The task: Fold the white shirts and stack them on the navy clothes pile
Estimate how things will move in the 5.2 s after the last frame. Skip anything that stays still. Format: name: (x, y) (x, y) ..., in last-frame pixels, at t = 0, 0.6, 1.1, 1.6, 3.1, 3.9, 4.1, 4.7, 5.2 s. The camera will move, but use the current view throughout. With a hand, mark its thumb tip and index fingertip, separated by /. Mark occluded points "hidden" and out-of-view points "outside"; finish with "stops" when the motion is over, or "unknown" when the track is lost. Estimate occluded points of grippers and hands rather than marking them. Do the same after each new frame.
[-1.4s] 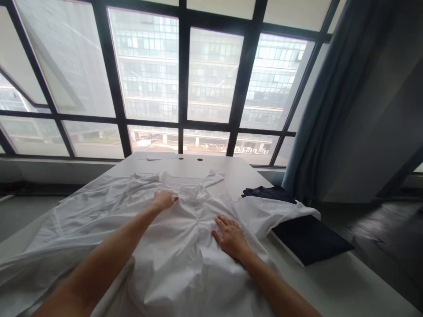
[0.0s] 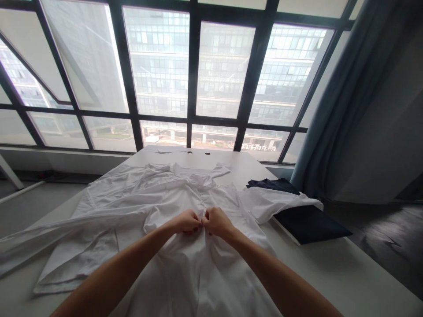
white collared button-up shirt: (202, 236) (205, 235) (205, 235) (204, 235) (199, 244) stops
left hand: (204, 227)/(197, 230) (210, 221)/(202, 228) (208, 222)/(202, 229) (208, 220)/(203, 229) (198, 238)/(196, 241) (207, 235)/(197, 243) (206, 238)/(197, 245) (207, 238)/(196, 245) (208, 235)/(200, 245)
right hand: (203, 220)/(204, 223) (206, 220)/(205, 225) (205, 224)/(205, 226) (204, 224)/(205, 228) (212, 237)/(205, 240) (209, 238)/(205, 240) (208, 238)/(205, 240) (205, 242)/(204, 243) (205, 242)/(206, 243)

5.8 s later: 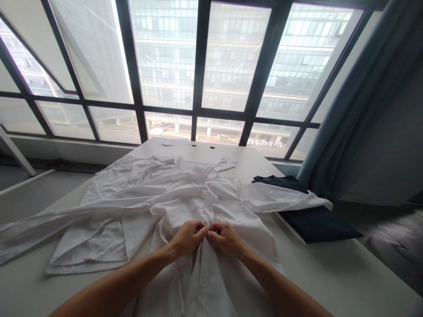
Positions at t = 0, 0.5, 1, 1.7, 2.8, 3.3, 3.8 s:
white collared button-up shirt: (205, 241) (205, 241) (207, 245) (210, 252) (205, 230) (206, 224) (206, 227)
left hand: (206, 230)/(206, 237) (207, 231)/(207, 234) (172, 302)/(177, 290) (187, 298)/(200, 251) (199, 189)/(200, 189) (201, 173)/(198, 181) (201, 181)/(198, 181)
right hand: (208, 233)/(209, 240) (208, 234)/(212, 239) (218, 239)/(219, 228) (228, 263)/(220, 230) (212, 183)/(211, 177) (216, 184)/(215, 179) (213, 189)/(218, 192)

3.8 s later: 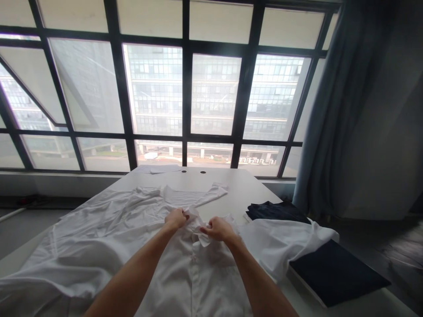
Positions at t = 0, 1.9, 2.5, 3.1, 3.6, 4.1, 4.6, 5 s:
white collared button-up shirt: (194, 286) (193, 306) (196, 312) (196, 312) (197, 314) (196, 314) (195, 311) (194, 311)
right hand: (201, 228)/(208, 231) (201, 218)/(212, 226) (208, 214)/(212, 216) (210, 222)/(208, 211) (209, 222)/(206, 215) (210, 218)/(204, 221) (213, 217)/(207, 218) (207, 229)/(207, 223)

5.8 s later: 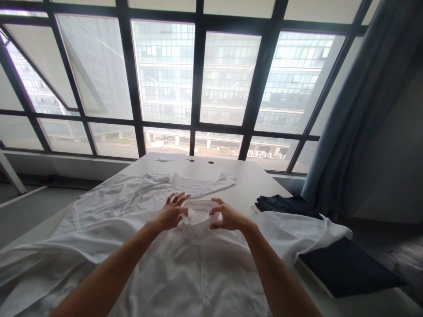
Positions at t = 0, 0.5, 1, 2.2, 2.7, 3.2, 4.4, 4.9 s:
white collared button-up shirt: (204, 282) (206, 266) (205, 269) (199, 246) (197, 268) (197, 268) (198, 277) (198, 275)
left hand: (179, 215)/(186, 217) (194, 194)/(191, 184) unknown
right hand: (212, 227)/(209, 218) (222, 191)/(219, 189) (225, 208)/(227, 207) (217, 197)/(222, 189) (213, 219)/(220, 210) (193, 238)/(201, 221) (236, 232)/(242, 222) (236, 233)/(242, 222)

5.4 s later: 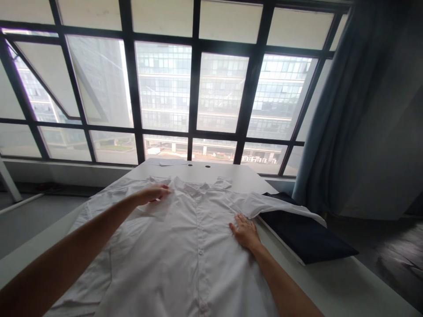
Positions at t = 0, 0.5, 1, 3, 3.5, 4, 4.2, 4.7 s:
white collared button-up shirt: (200, 257) (198, 261) (201, 266) (202, 248) (199, 232) (194, 236) stops
left hand: (166, 187)/(162, 189) (141, 208)/(145, 206) (192, 224)/(200, 213) (184, 200)/(187, 200) (177, 190)/(175, 191) (177, 210)/(176, 202) (172, 214)/(169, 206) (178, 201)/(176, 195)

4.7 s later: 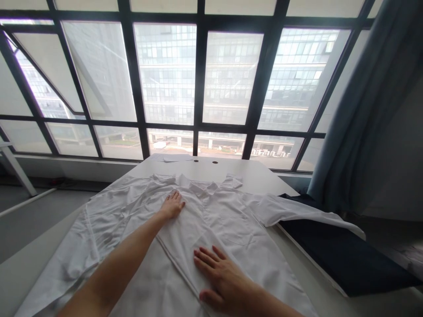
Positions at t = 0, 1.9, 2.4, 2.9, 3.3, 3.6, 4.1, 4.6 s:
white collared button-up shirt: (202, 254) (200, 267) (195, 278) (201, 279) (203, 291) (200, 300) (201, 273) (201, 273)
left hand: (183, 203)/(181, 196) (170, 224)/(169, 213) (162, 210)/(172, 208) (185, 225)/(194, 220) unknown
right hand: (198, 301)/(190, 260) (292, 205)/(305, 208) (216, 275)/(207, 253) (221, 280)/(209, 261) (229, 258)/(224, 251) (240, 251)/(233, 253) (252, 240)/(247, 230) (232, 221)/(231, 211)

